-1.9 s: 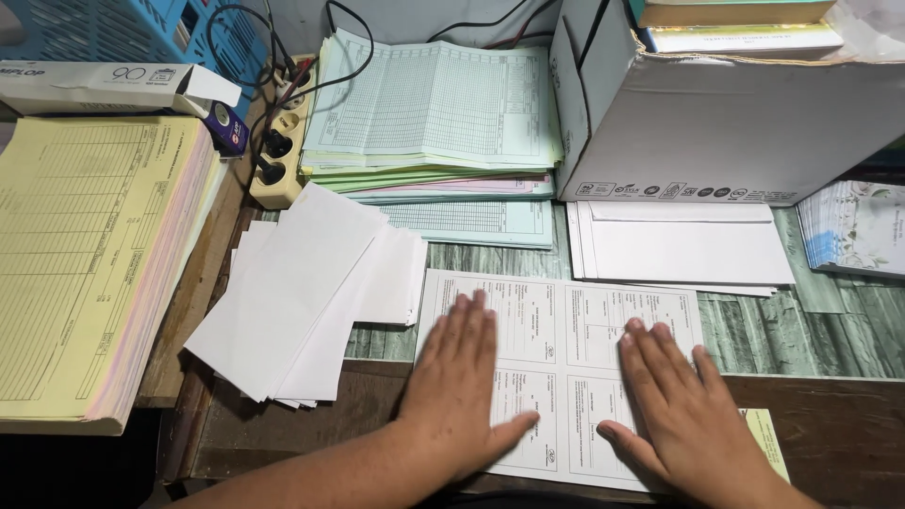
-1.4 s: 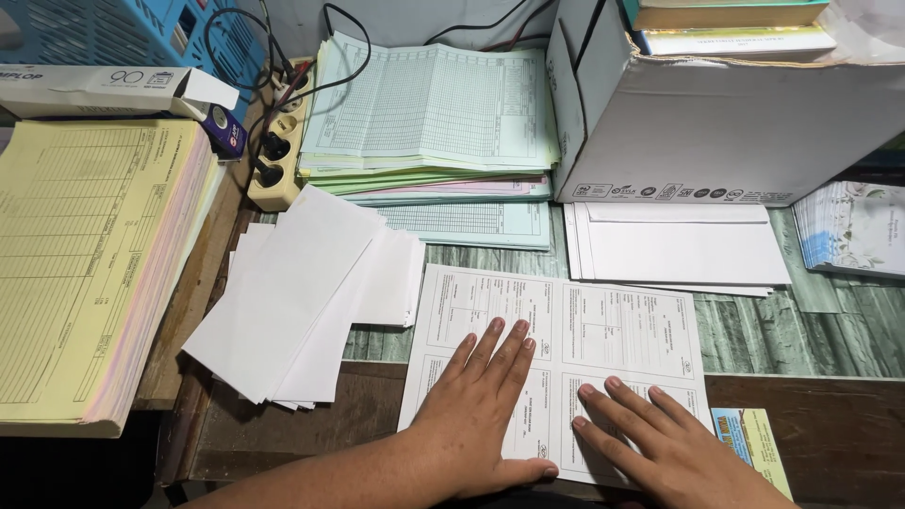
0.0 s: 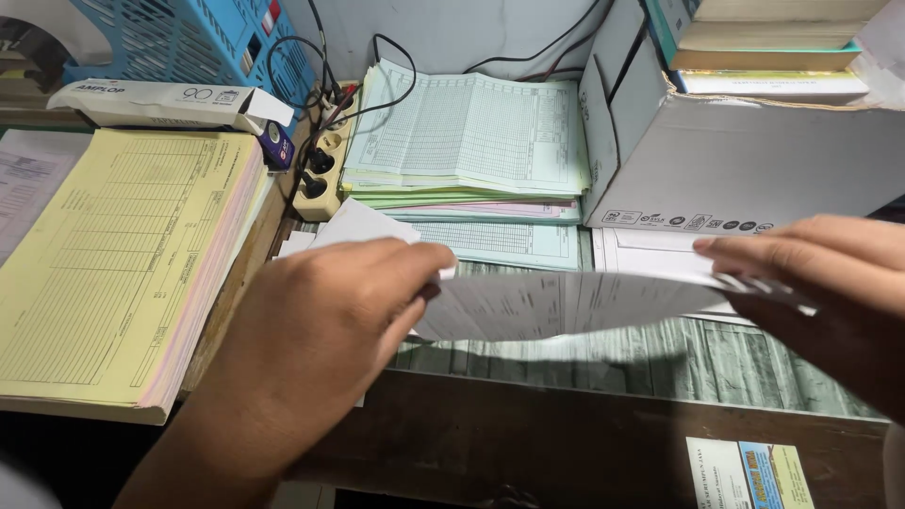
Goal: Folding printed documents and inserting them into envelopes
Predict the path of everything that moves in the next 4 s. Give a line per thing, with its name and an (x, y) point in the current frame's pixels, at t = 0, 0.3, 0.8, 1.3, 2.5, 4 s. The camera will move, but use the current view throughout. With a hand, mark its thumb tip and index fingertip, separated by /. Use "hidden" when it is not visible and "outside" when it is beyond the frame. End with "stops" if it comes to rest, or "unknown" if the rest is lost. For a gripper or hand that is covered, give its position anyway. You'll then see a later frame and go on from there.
white printed form: (568, 301) (546, 165) (463, 164) (461, 130) (472, 130) (472, 130)
white envelope with patterned flap: (368, 226) (368, 226) (368, 226) (368, 226) (342, 283) (604, 306)
left hand: (423, 302)/(443, 267) (337, 161)/(387, 166) (373, 249)/(370, 187) (392, 298)/(357, 221) (318, 231)/(321, 231) (522, 294)/(527, 268)
right hand: (717, 294)/(702, 244) (695, 160)/(697, 136) (563, 209)/(537, 200) (547, 184)/(527, 168) (591, 363)/(568, 326) (607, 321)/(602, 310)

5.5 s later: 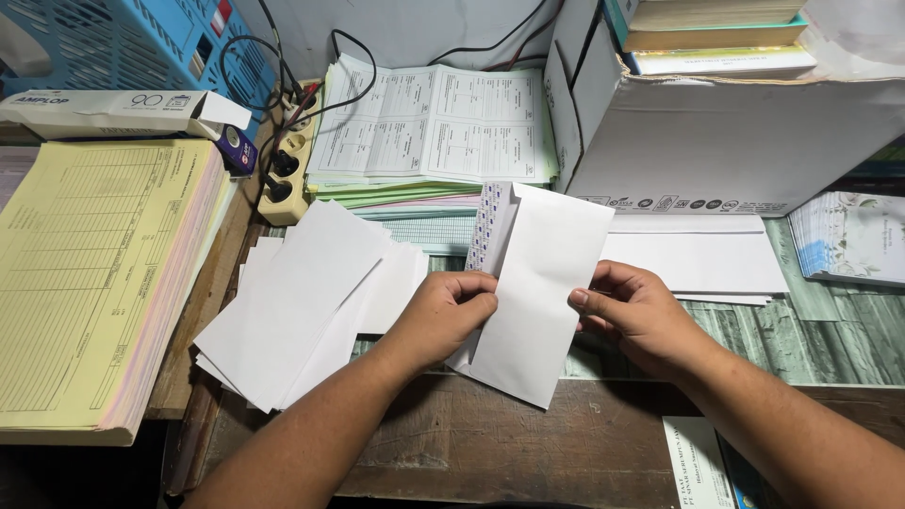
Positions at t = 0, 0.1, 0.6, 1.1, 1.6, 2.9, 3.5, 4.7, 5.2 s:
white envelope with patterned flap: (537, 294) (539, 293) (573, 264) (575, 298) (543, 304) (683, 257) (669, 258) stops
light green printed form: hidden hidden (500, 237) (500, 265) (468, 348) (497, 286) (501, 285) (475, 289) (475, 289)
left hand: (499, 299)/(517, 299) (497, 294)/(518, 298) (470, 257)/(474, 251) (494, 273)/(491, 254) (495, 278)/(485, 306) (497, 298)/(497, 267) (491, 300)/(488, 259) (606, 305)/(566, 269) (591, 304)/(564, 251)
right hand: (570, 292)/(570, 288) (572, 292)/(574, 288) (604, 264)/(608, 255) (625, 267)/(622, 250) (588, 279)/(597, 271) (779, 227)/(802, 245) (745, 256)/(778, 276) (737, 231)/(764, 222) (730, 238)/(762, 223)

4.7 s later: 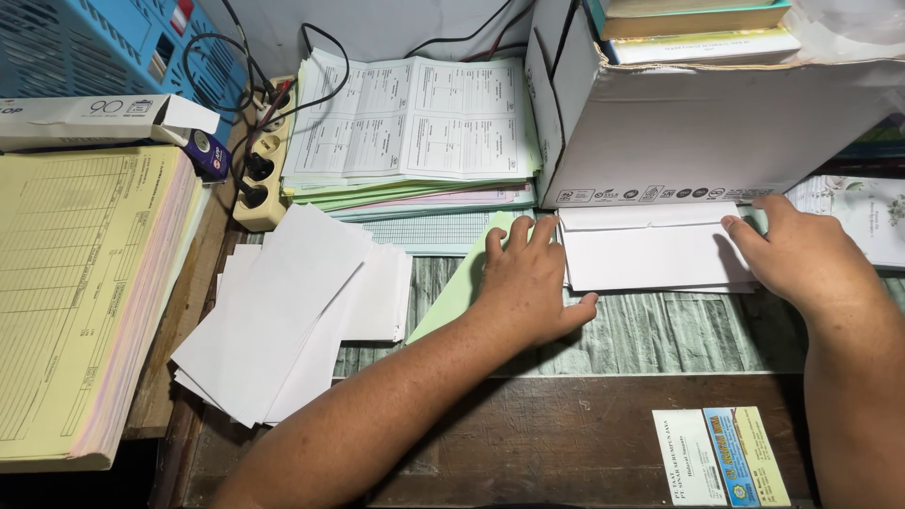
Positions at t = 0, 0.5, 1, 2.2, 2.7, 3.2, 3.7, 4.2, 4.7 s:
light green printed form: (464, 287) (464, 287) (492, 281) (606, 354) (614, 312) (570, 296) (581, 392) (535, 401) (550, 405)
left hand: (595, 300)/(554, 263) (580, 299)/(551, 245) (501, 321)/(465, 232) (533, 341)/(517, 341) (533, 375)/(511, 226) (506, 301)/(509, 283) (417, 378)/(433, 368) (397, 417)/(423, 413) (536, 497)/(555, 393)
right hand: (726, 219)/(753, 208) (719, 226)/(751, 210) (626, 260)/(630, 240) (569, 345)/(569, 310) (622, 362)/(607, 298) (645, 325)/(607, 278) (707, 455)/(662, 349) (697, 410)/(611, 427) (581, 415)/(579, 379)

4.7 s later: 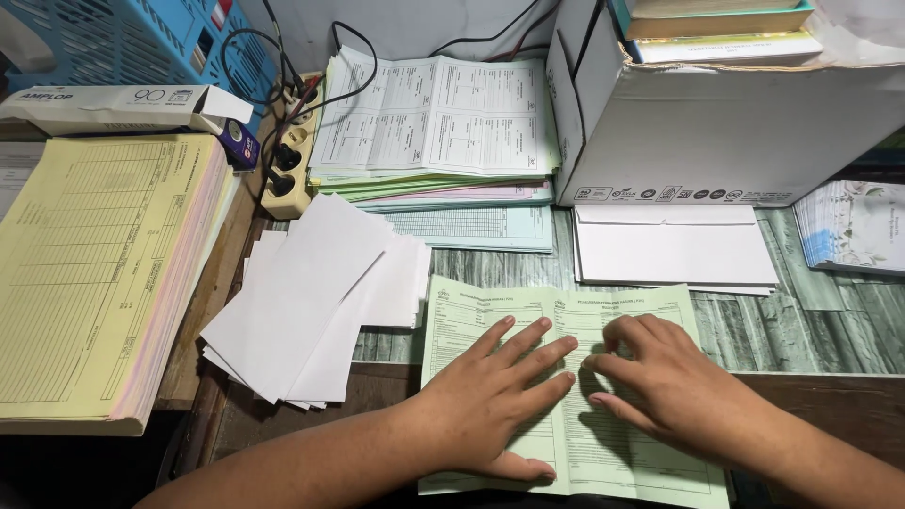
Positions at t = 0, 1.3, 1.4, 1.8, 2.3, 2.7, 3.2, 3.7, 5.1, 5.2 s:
light green printed form: (563, 393) (566, 388) (573, 388) (564, 384) (554, 389) (576, 331) (517, 156) (425, 157) (430, 113) (430, 113)
white envelope with patterned flap: (297, 294) (297, 294) (297, 294) (297, 294) (297, 294) (297, 294) (297, 294) (297, 294) (329, 219) (345, 223)
left hand: (548, 478)/(569, 380) (537, 436)/(469, 306) (544, 445)/(495, 313) (533, 478)/(530, 342) (514, 485)/(515, 370) (478, 426)/(508, 369) (287, 205)/(355, 173) (318, 208)/(337, 178) (310, 265)/(344, 160) (300, 269)/(343, 162)
right hand: (593, 403)/(592, 369) (623, 413)/(649, 316) (604, 424)/(618, 319) (603, 467)/(595, 356) (667, 508)/(625, 433) (755, 365)/(700, 308) (694, 126)/(669, 102) (562, 189)/(524, 177) (499, 313)/(469, 262) (499, 334)/(459, 277)

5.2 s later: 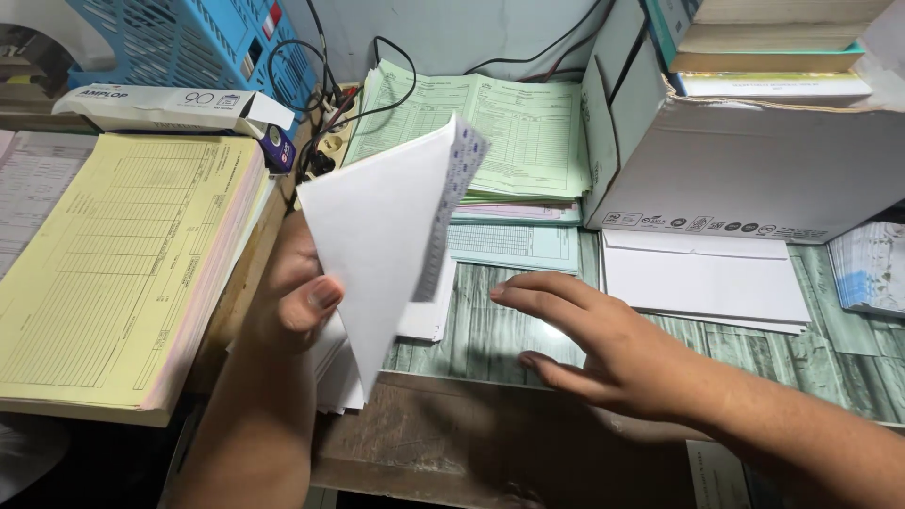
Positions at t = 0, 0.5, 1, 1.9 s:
white envelope with patterned flap: (389, 240) (532, 313) (544, 317) (540, 338)
left hand: (345, 283)/(389, 180) (516, 274)/(516, 271) (556, 309)/(476, 229) (564, 334)/(506, 232)
right hand: (528, 359)/(493, 298) (580, 323)/(570, 294) (583, 330)/(563, 306) (571, 322)/(576, 342)

